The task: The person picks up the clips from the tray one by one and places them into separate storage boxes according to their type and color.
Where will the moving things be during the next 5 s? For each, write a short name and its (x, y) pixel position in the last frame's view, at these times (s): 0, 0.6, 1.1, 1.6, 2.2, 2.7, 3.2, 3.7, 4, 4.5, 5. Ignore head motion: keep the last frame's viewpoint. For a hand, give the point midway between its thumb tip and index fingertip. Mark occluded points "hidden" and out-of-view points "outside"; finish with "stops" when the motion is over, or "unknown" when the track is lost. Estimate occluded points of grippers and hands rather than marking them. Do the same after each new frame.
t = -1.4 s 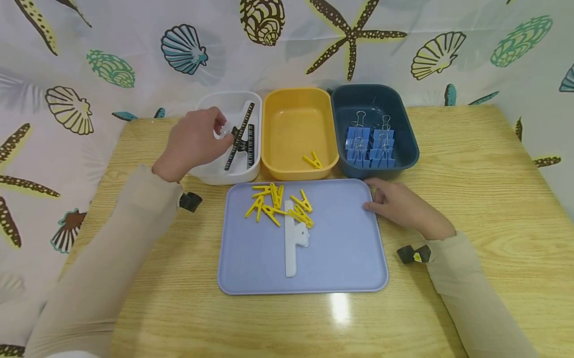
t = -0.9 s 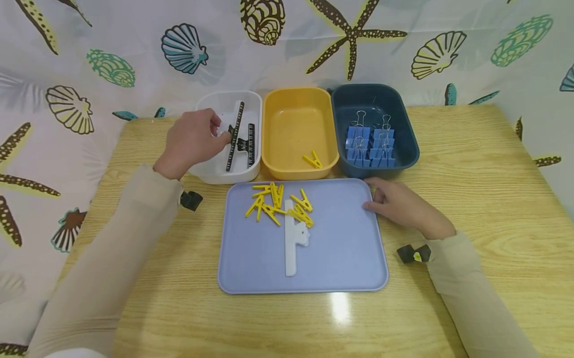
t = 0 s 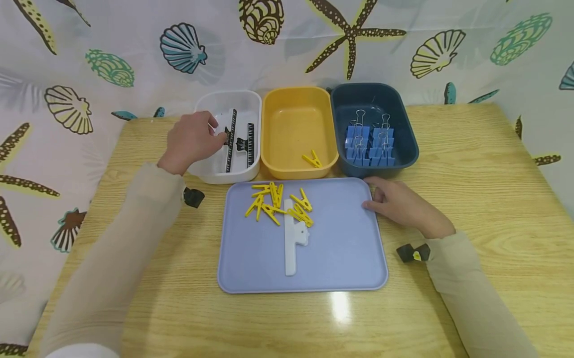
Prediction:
left hand: (224, 135) (224, 137) (224, 139) (224, 141) (225, 146) (226, 148) (224, 146) (224, 143) (226, 142) (232, 145) (240, 155)

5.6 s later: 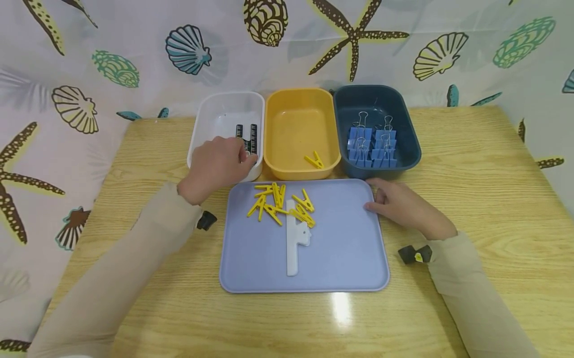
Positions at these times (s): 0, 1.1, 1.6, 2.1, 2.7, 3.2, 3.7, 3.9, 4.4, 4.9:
left hand: (251, 163) (265, 182) (273, 189) (278, 201) (285, 212) (291, 219) (299, 230) (300, 230) (298, 229) (288, 226)

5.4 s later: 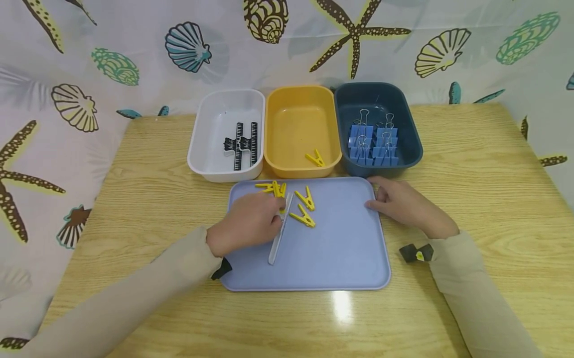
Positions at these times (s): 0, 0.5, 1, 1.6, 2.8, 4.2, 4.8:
left hand: (281, 216) (284, 219) (294, 227) (291, 230) (270, 215) stops

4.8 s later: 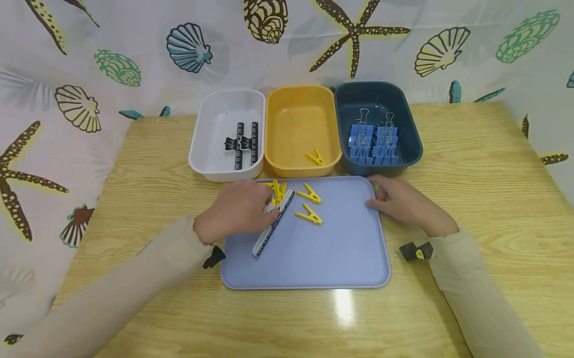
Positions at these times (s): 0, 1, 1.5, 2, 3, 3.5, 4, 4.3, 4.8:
white bag clip with black patterned face: (273, 223) (264, 212) (259, 204) (255, 196) (247, 179) (238, 168) (229, 157) (224, 154) (221, 148)
left hand: (271, 212) (263, 200) (259, 192) (257, 183) (244, 168) (236, 157) (225, 148) (221, 145) (217, 141)

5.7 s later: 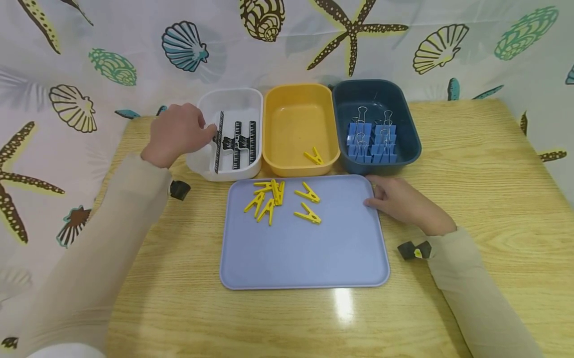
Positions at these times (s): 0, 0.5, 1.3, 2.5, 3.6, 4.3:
left hand: (212, 136) (210, 133) (211, 138) (216, 143) (216, 143) (226, 148)

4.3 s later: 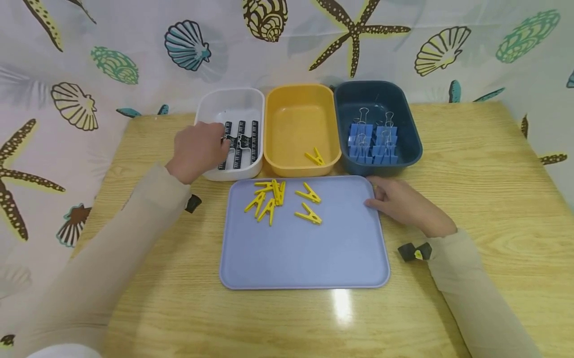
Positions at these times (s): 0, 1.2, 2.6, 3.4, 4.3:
left hand: (227, 147) (257, 167) (279, 180) (280, 180) (279, 184)

